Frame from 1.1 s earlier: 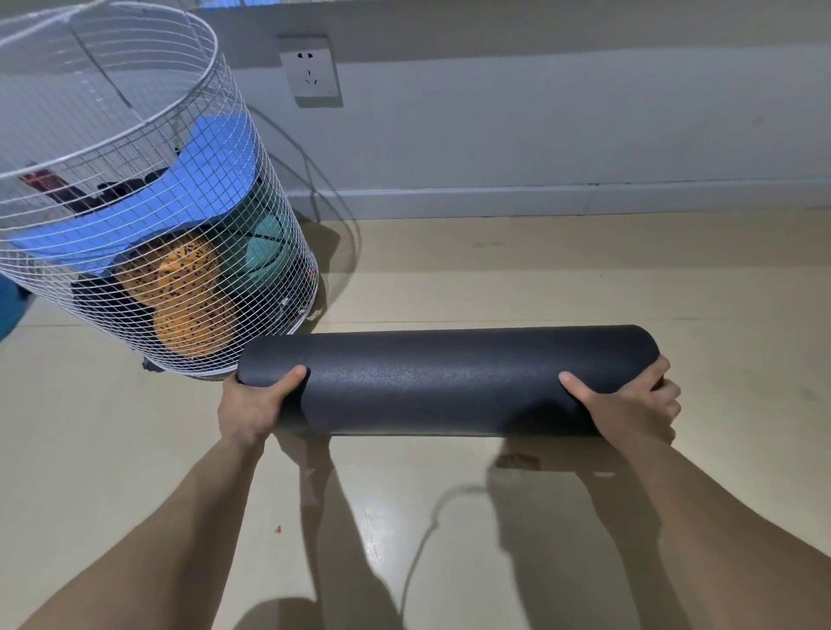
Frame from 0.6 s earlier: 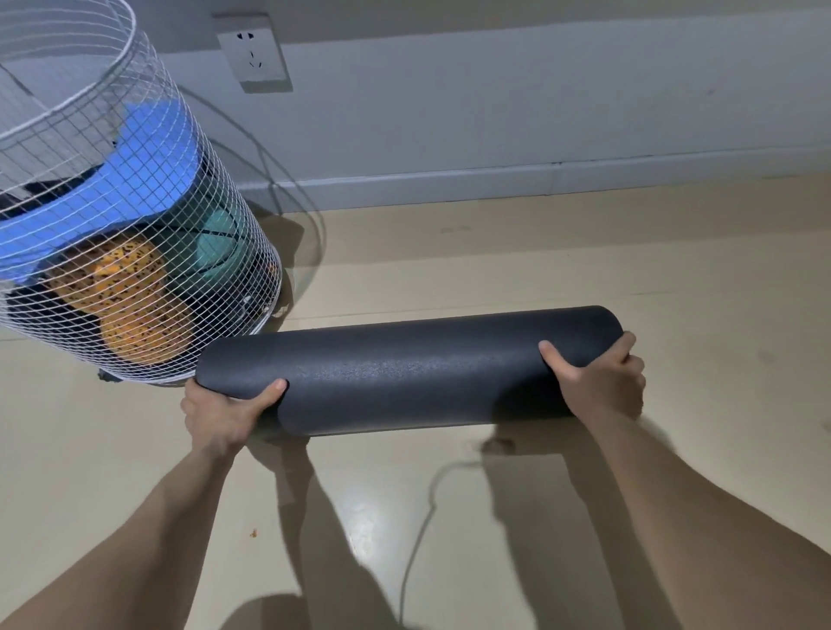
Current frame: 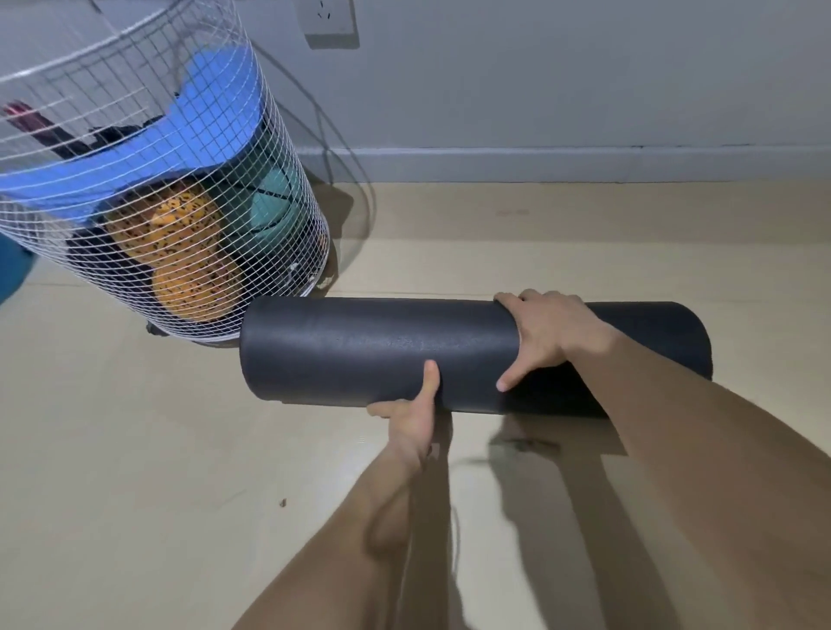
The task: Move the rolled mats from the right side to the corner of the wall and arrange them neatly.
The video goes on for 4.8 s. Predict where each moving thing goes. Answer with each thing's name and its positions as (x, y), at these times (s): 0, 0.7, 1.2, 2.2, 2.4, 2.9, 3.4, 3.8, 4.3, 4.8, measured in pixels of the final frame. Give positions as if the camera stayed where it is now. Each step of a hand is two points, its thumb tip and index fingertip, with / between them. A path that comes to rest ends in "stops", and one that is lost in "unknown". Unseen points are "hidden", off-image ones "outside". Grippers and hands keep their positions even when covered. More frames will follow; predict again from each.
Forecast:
black rolled yoga mat: (474, 355) (513, 399) (491, 392) (441, 408) (433, 413) (428, 413) (525, 411) (543, 421) (626, 428) outside
left hand: (429, 353)/(386, 400) (497, 369)/(465, 391) (476, 366)/(468, 385) (383, 382)/(376, 358) (434, 378)/(380, 371) (422, 381)/(390, 377) (550, 446)/(534, 368) (573, 444)/(519, 385) (655, 411)/(625, 411) unknown
right hand: (495, 387)/(497, 297) (526, 407)/(534, 400) (504, 414)/(506, 403) (445, 428)/(478, 419) (440, 429)/(449, 420) (425, 450)/(435, 435) (612, 456)/(569, 386) (598, 475)/(683, 507) (667, 391)/(666, 399) unknown

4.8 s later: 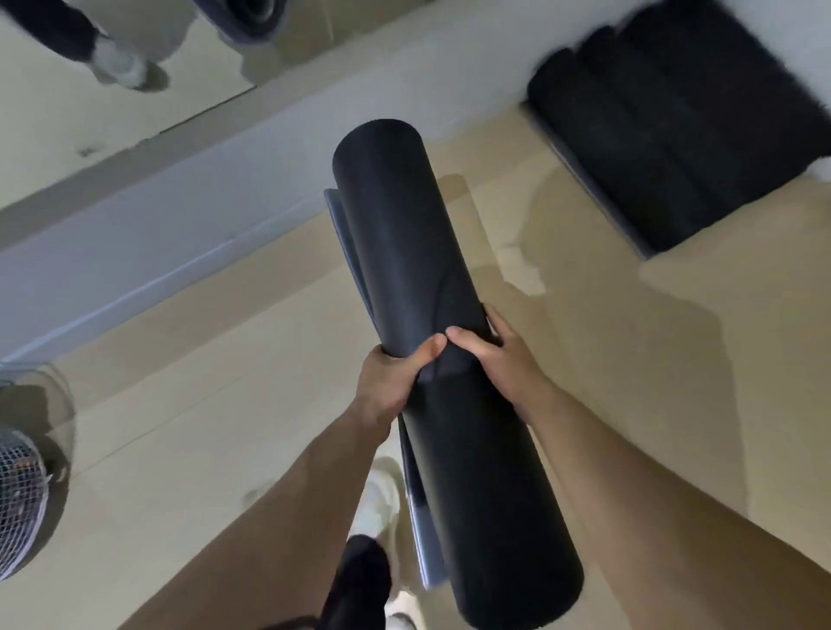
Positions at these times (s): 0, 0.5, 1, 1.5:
black rolled yoga mat: (441, 357) (595, 185) (586, 174) (604, 154)
left hand: (446, 339)/(431, 347) (603, 173)/(576, 189) (589, 165)/(571, 183) (602, 158)/(571, 165)
right hand: (442, 331)/(455, 307) (602, 162)/(600, 161) (585, 163)/(597, 147) (624, 141)/(632, 126)

